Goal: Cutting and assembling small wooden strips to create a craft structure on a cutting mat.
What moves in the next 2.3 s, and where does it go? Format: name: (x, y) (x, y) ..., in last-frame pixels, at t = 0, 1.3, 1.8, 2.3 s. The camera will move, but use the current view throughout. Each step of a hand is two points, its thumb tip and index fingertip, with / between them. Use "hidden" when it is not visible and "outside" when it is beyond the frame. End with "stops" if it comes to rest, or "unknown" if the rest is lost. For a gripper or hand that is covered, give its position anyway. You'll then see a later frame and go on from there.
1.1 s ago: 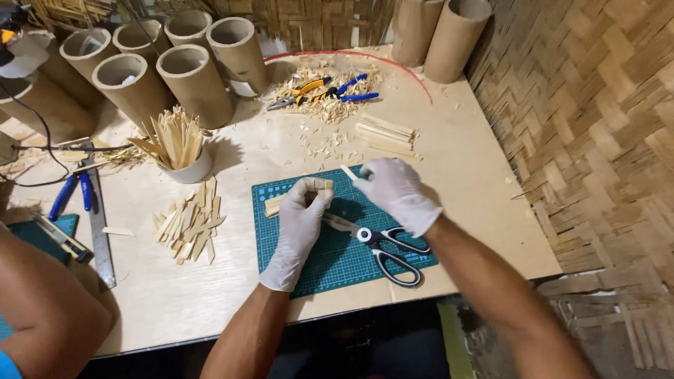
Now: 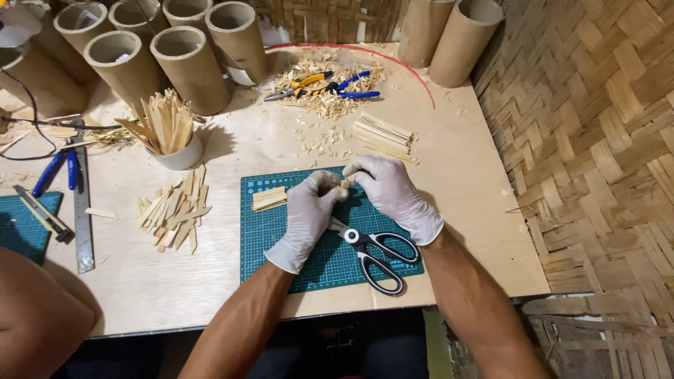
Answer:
small stack of short wooden strips: (343, 184) (330, 178) (332, 189) (336, 190)
left hand: (350, 191)/(341, 182) (336, 174)/(328, 178) (332, 172)/(336, 180) (333, 187)/(346, 182)
right hand: (348, 175)/(345, 172) (328, 198)/(325, 159) (326, 210)/(326, 164) (330, 208)/(333, 171)

